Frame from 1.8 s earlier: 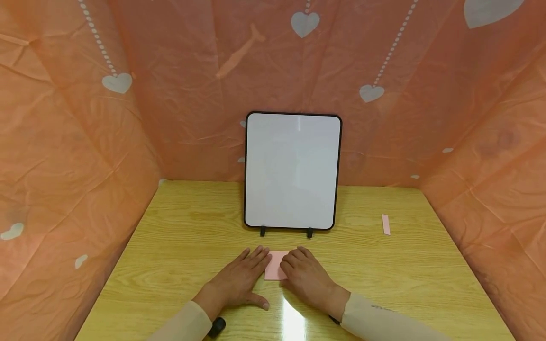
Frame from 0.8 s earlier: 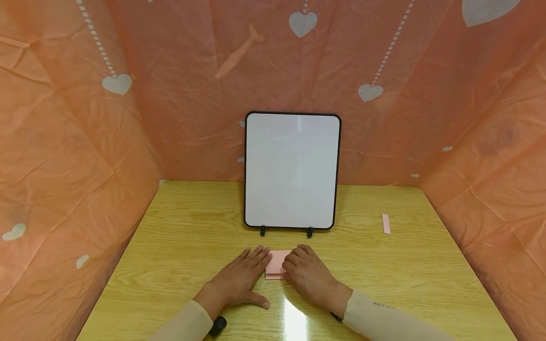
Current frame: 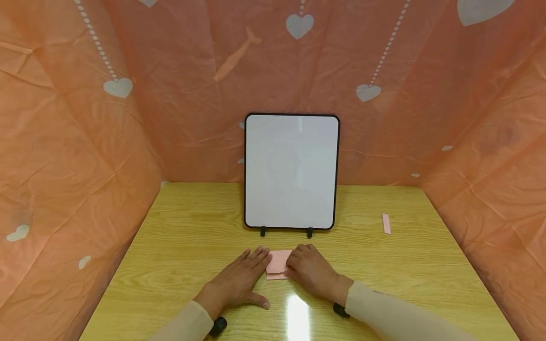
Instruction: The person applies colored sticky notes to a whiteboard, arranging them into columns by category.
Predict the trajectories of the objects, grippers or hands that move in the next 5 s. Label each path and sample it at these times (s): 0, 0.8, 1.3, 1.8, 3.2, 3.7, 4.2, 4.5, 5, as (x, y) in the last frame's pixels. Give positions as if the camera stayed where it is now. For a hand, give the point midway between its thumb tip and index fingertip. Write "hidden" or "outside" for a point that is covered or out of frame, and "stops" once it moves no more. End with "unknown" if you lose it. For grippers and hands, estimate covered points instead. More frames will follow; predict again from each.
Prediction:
square pink sticky note: (280, 261) (281, 258) (280, 258) (280, 259) (279, 255) (280, 251) (280, 249) stops
right hand: (283, 271) (284, 270) (285, 268) (284, 270) (283, 259) (285, 247) (284, 244) stops

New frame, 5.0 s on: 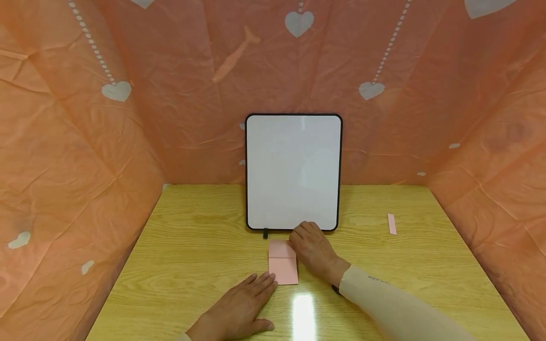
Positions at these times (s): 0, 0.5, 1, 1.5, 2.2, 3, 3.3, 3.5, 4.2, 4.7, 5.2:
square pink sticky note: (282, 248) (282, 246) (287, 195) (278, 161) (272, 155) (272, 158) (271, 158) (271, 160) (272, 163) stops
right hand: (287, 242) (286, 237) (294, 198) (282, 165) (277, 157) (276, 161) (276, 163) (278, 165) (278, 172) (277, 173) (276, 176)

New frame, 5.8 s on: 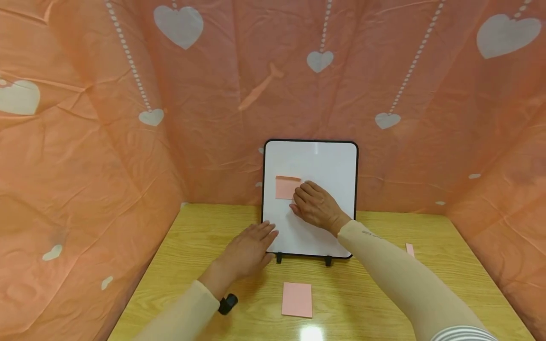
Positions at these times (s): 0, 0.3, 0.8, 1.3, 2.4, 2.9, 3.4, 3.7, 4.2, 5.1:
left hand: (273, 244) (273, 213) (276, 196) unknown
right hand: (292, 201) (292, 201) (291, 200) (292, 200) (295, 187) (294, 188) (286, 186) (283, 187) (294, 187) (282, 187)

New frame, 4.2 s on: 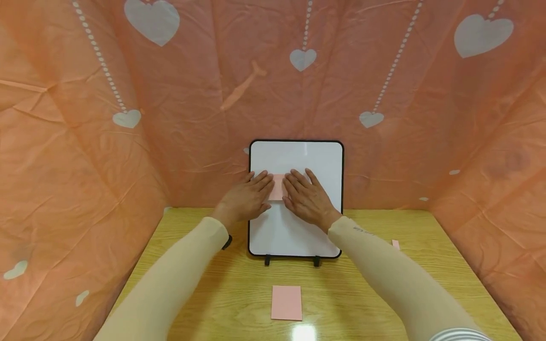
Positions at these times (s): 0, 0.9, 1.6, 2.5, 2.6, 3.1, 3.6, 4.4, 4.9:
right hand: (281, 188) (268, 188) (281, 189) (280, 188) (281, 188) (281, 189) (273, 188) (283, 196) (286, 209)

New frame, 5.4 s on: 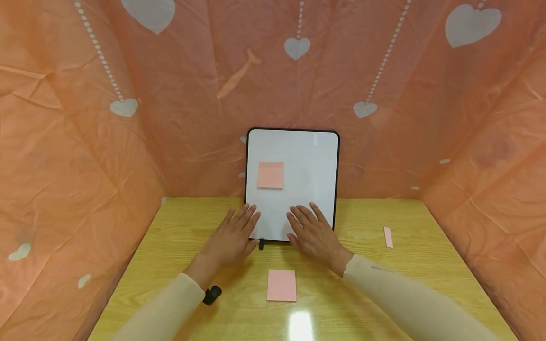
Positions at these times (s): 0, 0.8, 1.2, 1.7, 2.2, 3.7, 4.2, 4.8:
left hand: (255, 227) (265, 281) (270, 295) (271, 299) unknown
right hand: (285, 223) (286, 273) (285, 292) (285, 297) (285, 297) (289, 294) (286, 292) (287, 288)

